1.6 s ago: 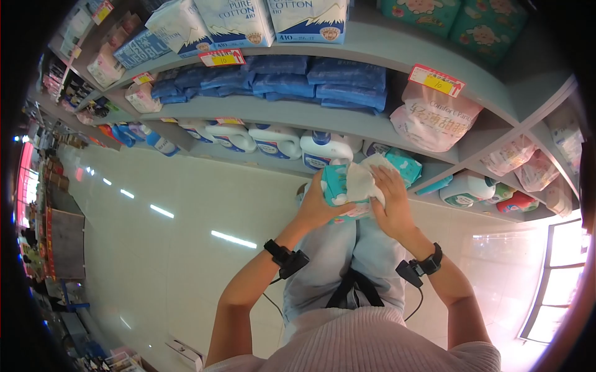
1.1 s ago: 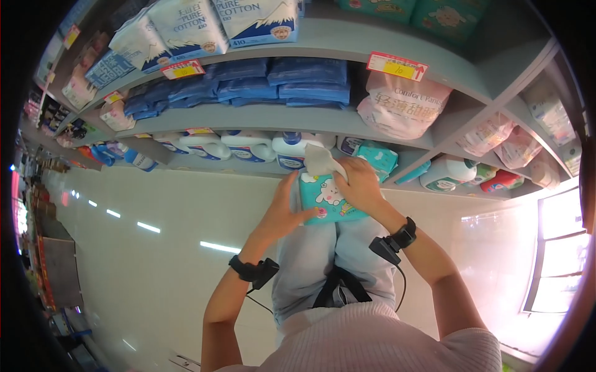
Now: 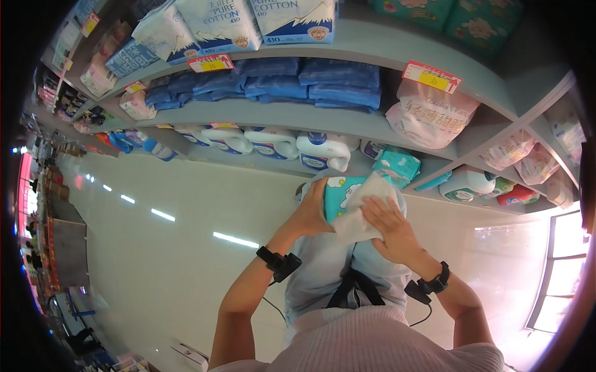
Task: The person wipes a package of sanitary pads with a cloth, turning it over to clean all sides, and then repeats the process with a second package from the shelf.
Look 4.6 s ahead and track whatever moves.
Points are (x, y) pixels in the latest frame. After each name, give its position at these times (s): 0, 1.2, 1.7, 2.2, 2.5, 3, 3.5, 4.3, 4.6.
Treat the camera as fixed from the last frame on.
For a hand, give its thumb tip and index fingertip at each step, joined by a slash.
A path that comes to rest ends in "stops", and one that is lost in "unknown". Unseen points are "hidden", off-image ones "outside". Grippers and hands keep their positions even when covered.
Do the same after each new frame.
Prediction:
white cleaning cloth: (361, 210) (262, 225) (326, 199) (432, 166) (371, 187) (339, 194) (348, 214) (389, 192) (403, 235)
teal sanitary pad pack: (348, 197) (285, 239) (311, 211) (369, 208) (352, 209) (335, 218) (349, 194) (344, 190) (327, 197)
left hand: (344, 228)/(331, 176) (294, 242)/(278, 210) (322, 234)/(296, 185) (349, 198)/(342, 192) (338, 210)/(320, 189) (344, 231)/(336, 186) (345, 219)/(334, 182) (340, 208)/(328, 178) (317, 213)/(309, 186)
right hand: (376, 241)/(364, 209) (286, 240)/(264, 210) (343, 218)/(331, 186) (445, 178)/(429, 180) (389, 204)/(390, 176) (347, 221)/(349, 184) (360, 249)/(347, 215) (388, 198)/(369, 203) (419, 228)/(401, 228)

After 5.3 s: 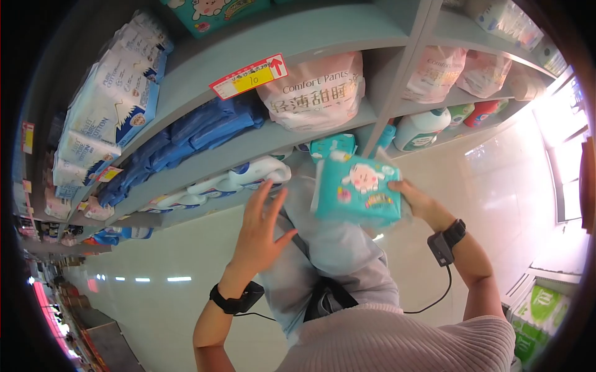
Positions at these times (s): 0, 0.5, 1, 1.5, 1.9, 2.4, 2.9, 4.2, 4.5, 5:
white cleaning cloth: (391, 167) (355, 146) (349, 139) (348, 138) (386, 168) outside outside (293, 251) (302, 198) (255, 221)
teal sanitary pad pack: (358, 191) (333, 153) (332, 151) (331, 153) (334, 148) stops
teal sanitary pad pack: hidden hidden hidden hidden outside outside outside (252, 225) (282, 220) (257, 233)
left hand: (293, 228)/(288, 192) (286, 247)/(282, 222) (276, 250)/(271, 227) (267, 261)/(260, 241) (261, 257)/(255, 236) (239, 252)/(232, 233) (240, 257)/(234, 238) (268, 272)/(213, 225) (284, 256)/(255, 219) (279, 251)/(249, 214)
right hand: (388, 185)/(376, 181) (350, 167)/(360, 137) (351, 149)/(355, 126) (359, 148)/(355, 125) (405, 167)/(385, 142) outside outside (308, 233)/(284, 226) (326, 205)/(295, 181) (269, 246)/(251, 230)

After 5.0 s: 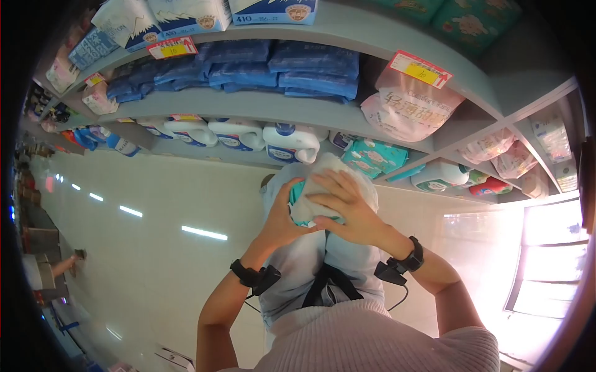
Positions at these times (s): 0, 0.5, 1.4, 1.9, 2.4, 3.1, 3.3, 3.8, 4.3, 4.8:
white cleaning cloth: (321, 188) (335, 185) (335, 182) (329, 198) (326, 191) (357, 204) (357, 208) (338, 191) (412, 174) (353, 191)
teal sanitary pad pack: (303, 200) (305, 212) (313, 207) (309, 209) (308, 206) (315, 203) (313, 198) (311, 195) (297, 186) (310, 203)
left hand: (325, 228)/(303, 178) (321, 236)/(303, 185) (317, 231)/(295, 185) (317, 234)/(301, 188) (314, 228)/(299, 185) (317, 231)/(304, 184) (315, 225)/(304, 180) (308, 213)/(294, 176) (284, 175)/(286, 169) (308, 241)/(297, 177)
right hand: (323, 219)/(313, 196) (306, 205)/(298, 194) (297, 207)/(291, 196) (315, 237)/(305, 233) (324, 215)/(315, 195) (349, 234)/(355, 205) (343, 240)/(346, 213) (318, 218)/(312, 188) (426, 177)/(403, 177) (348, 207)/(348, 179)

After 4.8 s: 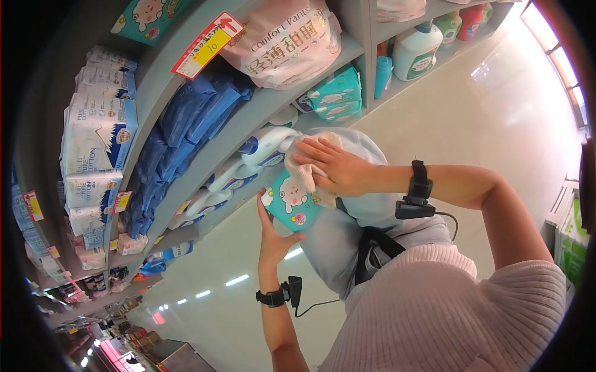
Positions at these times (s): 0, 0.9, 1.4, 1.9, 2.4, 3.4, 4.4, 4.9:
white cleaning cloth: (309, 163) (298, 181) (313, 184) (308, 164) (287, 205) (294, 186) (298, 193) (301, 175)
teal sanitary pad pack: (294, 197) (332, 177) (286, 205) (290, 200) (317, 177) (301, 207) (286, 209) (285, 201)
left hand: (310, 231)/(261, 191) (307, 242)/(293, 208) (319, 228)/(273, 186) (314, 222)/(274, 185) (310, 232)/(277, 202) (313, 238)/(271, 205) (307, 221)/(274, 192) (306, 220)/(270, 189)
right hand: (317, 179)/(297, 157) (283, 227)/(264, 195) (327, 226)/(296, 205) (297, 188)/(279, 161) (296, 250)/(267, 232) (311, 183)/(290, 169) (318, 224)/(288, 203) (300, 206)/(278, 175)

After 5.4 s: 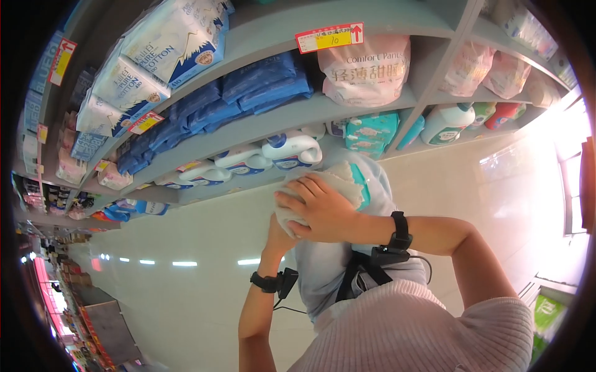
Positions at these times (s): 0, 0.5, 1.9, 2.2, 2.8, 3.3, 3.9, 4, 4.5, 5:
white cleaning cloth: (326, 191) (323, 182) (361, 188) (316, 197) (313, 183) (320, 181) (338, 185) (331, 177) (329, 184) (340, 186)
teal sanitary pad pack: (352, 188) (350, 180) (328, 203) (325, 182) hidden hidden (323, 189) (318, 188) (316, 177) (319, 178)
left hand: (313, 222)/(308, 201) (318, 231)/(305, 197) (331, 238)/(306, 190) (331, 235)/(309, 185) (346, 214)/(314, 165) (343, 210)/(315, 163) (343, 209)/(310, 163) (339, 211)/(306, 164) (332, 196)/(297, 154) (339, 216)/(299, 159)
right hand: (294, 225)/(282, 194) (291, 209)/(280, 190) (357, 162)/(352, 146) (323, 199)/(316, 165) (318, 179)/(310, 152) (326, 187)/(322, 152) (334, 168)/(328, 145) (324, 163)/(320, 142) (336, 199)/(340, 160) (333, 198)/(349, 148)

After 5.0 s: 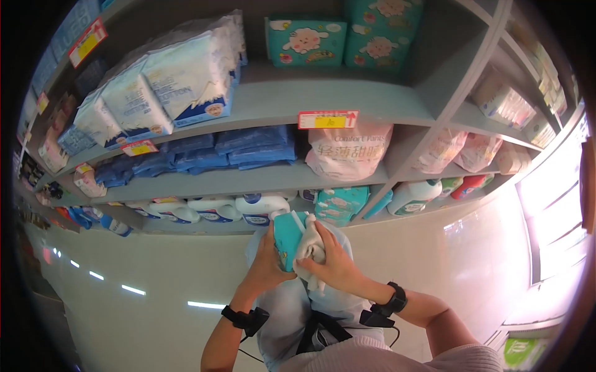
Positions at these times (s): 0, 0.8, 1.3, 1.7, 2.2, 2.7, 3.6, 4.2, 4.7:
white cleaning cloth: (311, 251) (453, 172) (509, 127) (488, 121) (491, 115) (363, 63) (387, 232) (326, 215) (305, 255)
teal sanitary pad pack: (291, 240) (423, 220) (489, 104) (476, 103) stops
teal sanitary pad pack: (306, 42) (306, 42) (306, 42) (306, 42) (306, 42) (303, 41) (325, 221) (313, 258) (280, 265)
left hand: (305, 277)/(275, 221) (340, 265)/(339, 216) (322, 261)/(320, 223) (310, 258)/(306, 222) (295, 259)/(287, 224) (267, 261)/(256, 232) (291, 303)/(240, 228) (303, 291)/(275, 239) (289, 286)/(268, 237)
right hand: (303, 261)/(323, 218) (444, 238)/(447, 221) (494, 117)/(519, 109) (479, 117)/(500, 102) (483, 104)/(488, 69) (323, 41)/(311, 16) (387, 230)/(367, 201) (323, 227)/(319, 192) (295, 281)/(281, 256)

